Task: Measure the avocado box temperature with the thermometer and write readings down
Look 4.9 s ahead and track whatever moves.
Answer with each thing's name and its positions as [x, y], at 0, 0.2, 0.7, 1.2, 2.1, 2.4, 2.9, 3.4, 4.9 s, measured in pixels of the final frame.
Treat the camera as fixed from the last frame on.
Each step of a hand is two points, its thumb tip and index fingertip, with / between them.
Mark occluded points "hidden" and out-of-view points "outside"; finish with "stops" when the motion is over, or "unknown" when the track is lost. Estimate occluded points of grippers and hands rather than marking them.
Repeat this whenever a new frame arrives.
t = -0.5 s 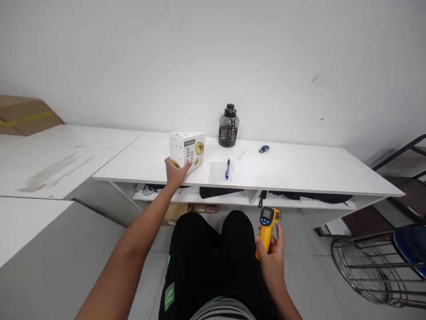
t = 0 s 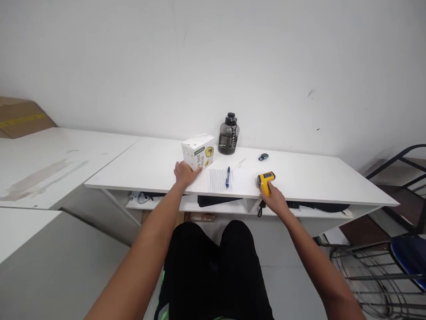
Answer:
blue pen: [228, 177] [228, 177] [228, 179] [234, 174] [243, 175] stops
right hand: [262, 193]/[268, 182] [260, 185]/[264, 175] [227, 170]/[231, 164] [231, 172]/[235, 172] [235, 173]/[241, 178] [236, 172]/[241, 178] [236, 173]/[241, 178] [236, 172]/[242, 177] [237, 169]/[240, 177]

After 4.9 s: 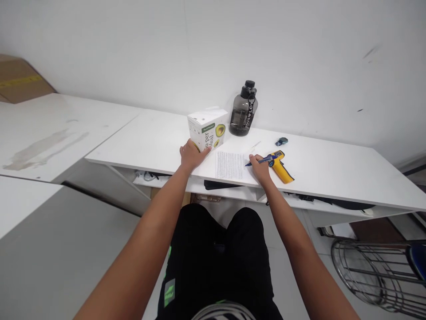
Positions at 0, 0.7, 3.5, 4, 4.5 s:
blue pen: [260, 161] [260, 161] [274, 167] [252, 170] [252, 171]
right hand: [250, 154]/[253, 163] [261, 150]/[248, 159] [246, 155]/[243, 158] [245, 161]/[242, 149] [249, 155]/[249, 148]

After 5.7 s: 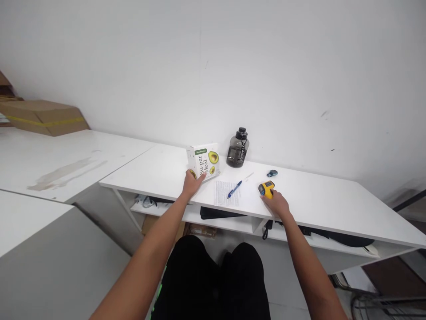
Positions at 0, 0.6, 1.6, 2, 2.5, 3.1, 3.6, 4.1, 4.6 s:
white avocado meal box: [204, 163] [208, 183] [221, 242] [222, 244] [203, 181] [195, 170] stops
yellow infrared thermometer: [268, 190] [261, 230] [258, 274] [258, 274] [264, 255] [267, 255] [262, 255] [263, 210] [264, 187]
sheet of paper with writing: [230, 194] [230, 194] [230, 194] [230, 194] [230, 194] [230, 194] [244, 201] [229, 194] [227, 193]
left hand: [205, 173]/[195, 172] [200, 189]/[193, 187] [207, 269]/[196, 240] [209, 268]/[196, 240] [201, 197]/[183, 189] [199, 187]/[182, 180] [246, 221]/[242, 207] [219, 197]/[219, 188] [222, 194]/[220, 186]
right hand: [263, 195]/[272, 190] [259, 239]/[258, 220] [258, 313]/[253, 301] [255, 313]/[251, 294] [254, 266]/[256, 249] [255, 263]/[259, 255] [253, 262]/[261, 246] unknown

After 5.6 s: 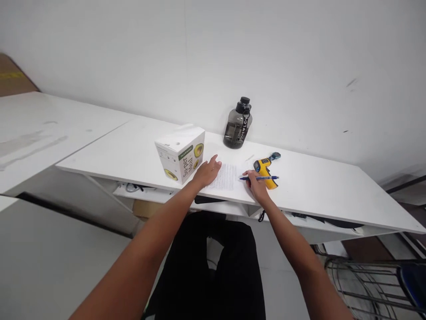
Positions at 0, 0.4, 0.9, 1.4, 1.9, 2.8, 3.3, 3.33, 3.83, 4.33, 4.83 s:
blue pen: [259, 178] [251, 178] [252, 178] [252, 178] [253, 177] [256, 178] [249, 181] [247, 181] [233, 170] [231, 172] [233, 176]
right hand: [249, 169]/[245, 177] [239, 174]/[243, 184] [240, 174]/[243, 184] [240, 174]/[244, 185] [242, 173]/[245, 185] [245, 169]/[241, 176] [241, 174]/[242, 170] [241, 175]/[242, 169] [242, 175]/[242, 168] [244, 173]/[241, 170] [248, 172]/[243, 170]

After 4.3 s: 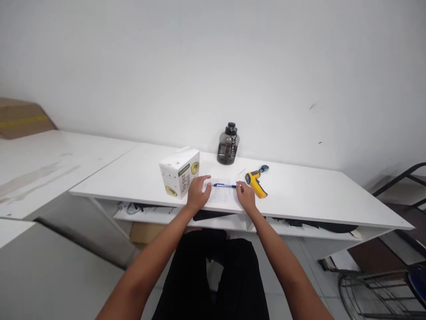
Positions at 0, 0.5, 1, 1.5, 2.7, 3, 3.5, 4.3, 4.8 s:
white avocado meal box: [180, 172] [181, 170] [181, 171] [190, 250] [207, 306] [203, 312] [188, 164] [190, 164] [191, 163]
yellow infrared thermometer: [256, 183] [256, 183] [257, 180] [234, 313] outside outside [281, 235] [256, 228] [250, 239]
left hand: [208, 184]/[210, 178] [186, 179]/[160, 165] [185, 180]/[166, 170] [176, 251]/[167, 236] outside/[173, 273] outside/[165, 275] [196, 168]/[172, 158] [196, 173]/[177, 164] [196, 173]/[177, 164]
right hand: [237, 185]/[234, 183] [240, 183]/[236, 182] [255, 184]/[259, 183] outside/[233, 297] outside outside [282, 243]/[269, 244] [256, 237]/[247, 236] [254, 244]/[240, 247]

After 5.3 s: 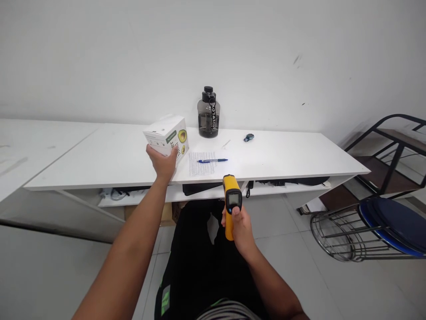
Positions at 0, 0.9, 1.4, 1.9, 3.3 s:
yellow infrared thermometer: [232, 202] [232, 202] [231, 203] hidden [238, 154]
blue pen: [212, 160] [212, 160] [212, 160] [212, 160] [216, 151]

